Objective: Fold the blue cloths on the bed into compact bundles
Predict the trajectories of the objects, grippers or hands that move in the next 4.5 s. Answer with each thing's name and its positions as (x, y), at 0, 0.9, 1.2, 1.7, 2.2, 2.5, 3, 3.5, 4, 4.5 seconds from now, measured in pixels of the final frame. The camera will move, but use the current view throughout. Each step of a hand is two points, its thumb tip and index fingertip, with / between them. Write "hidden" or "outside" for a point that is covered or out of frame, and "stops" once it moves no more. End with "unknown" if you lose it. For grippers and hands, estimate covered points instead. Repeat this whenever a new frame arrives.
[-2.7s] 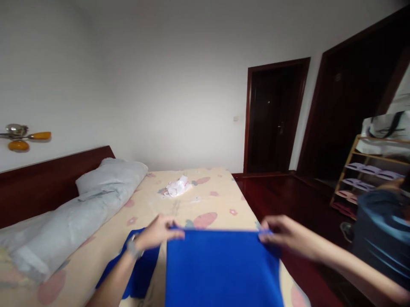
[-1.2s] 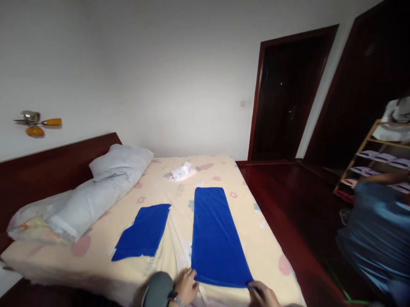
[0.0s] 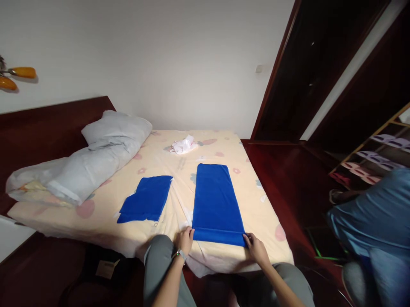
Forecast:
left hand: (192, 230)/(192, 233) (193, 239)/(199, 232) (194, 228)/(196, 227) (194, 232)/(194, 233) (193, 235)/(195, 231) (201, 247)/(209, 235) (195, 238)/(199, 232) (194, 222)/(195, 220) (196, 224)/(197, 216) (213, 236)/(218, 225)
right hand: (245, 235)/(244, 238) (245, 242)/(241, 235) (244, 233)/(242, 232) (251, 242)/(248, 241) (247, 239)/(247, 239) (244, 249)/(240, 237) (247, 241)/(242, 234) (246, 225)/(245, 226) (245, 222)/(246, 224) (225, 235)/(223, 223)

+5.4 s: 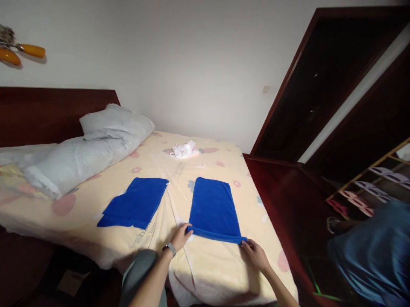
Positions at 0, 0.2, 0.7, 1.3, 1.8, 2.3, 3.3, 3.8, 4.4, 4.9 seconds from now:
royal blue towel: (214, 210) (214, 209) (215, 211) (215, 237) (215, 225) (213, 224) (214, 237) (213, 234) (214, 225) (215, 218)
left hand: (191, 231)/(193, 226) (190, 224)/(190, 223) (189, 225)/(189, 232) (185, 272)/(195, 259) (189, 236)/(186, 230) (197, 255)/(207, 242) (188, 244)/(188, 239) (190, 262)/(203, 248) (190, 233)/(196, 225) (191, 225)/(196, 218)
right hand: (244, 241)/(241, 243) (244, 232)/(242, 237) (240, 233)/(243, 244) (249, 288)/(241, 265) (244, 246)/(242, 248) (239, 260)/(231, 245) (244, 258)/(242, 252) (239, 265)/(231, 251) (240, 240)/(238, 232) (239, 231)/(237, 226)

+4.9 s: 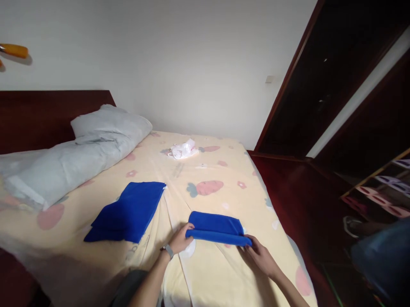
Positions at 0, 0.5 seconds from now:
left hand: (189, 238)/(195, 229) (191, 213)/(194, 206)
right hand: (246, 245)/(244, 237) (242, 224)/(241, 219)

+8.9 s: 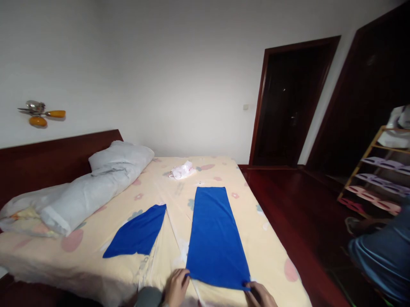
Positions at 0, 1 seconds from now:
royal blue towel: (216, 237) (216, 228)
left hand: (187, 273)/(191, 271) (191, 253)/(190, 261)
right hand: (248, 287)/(245, 284) (245, 259)/(246, 264)

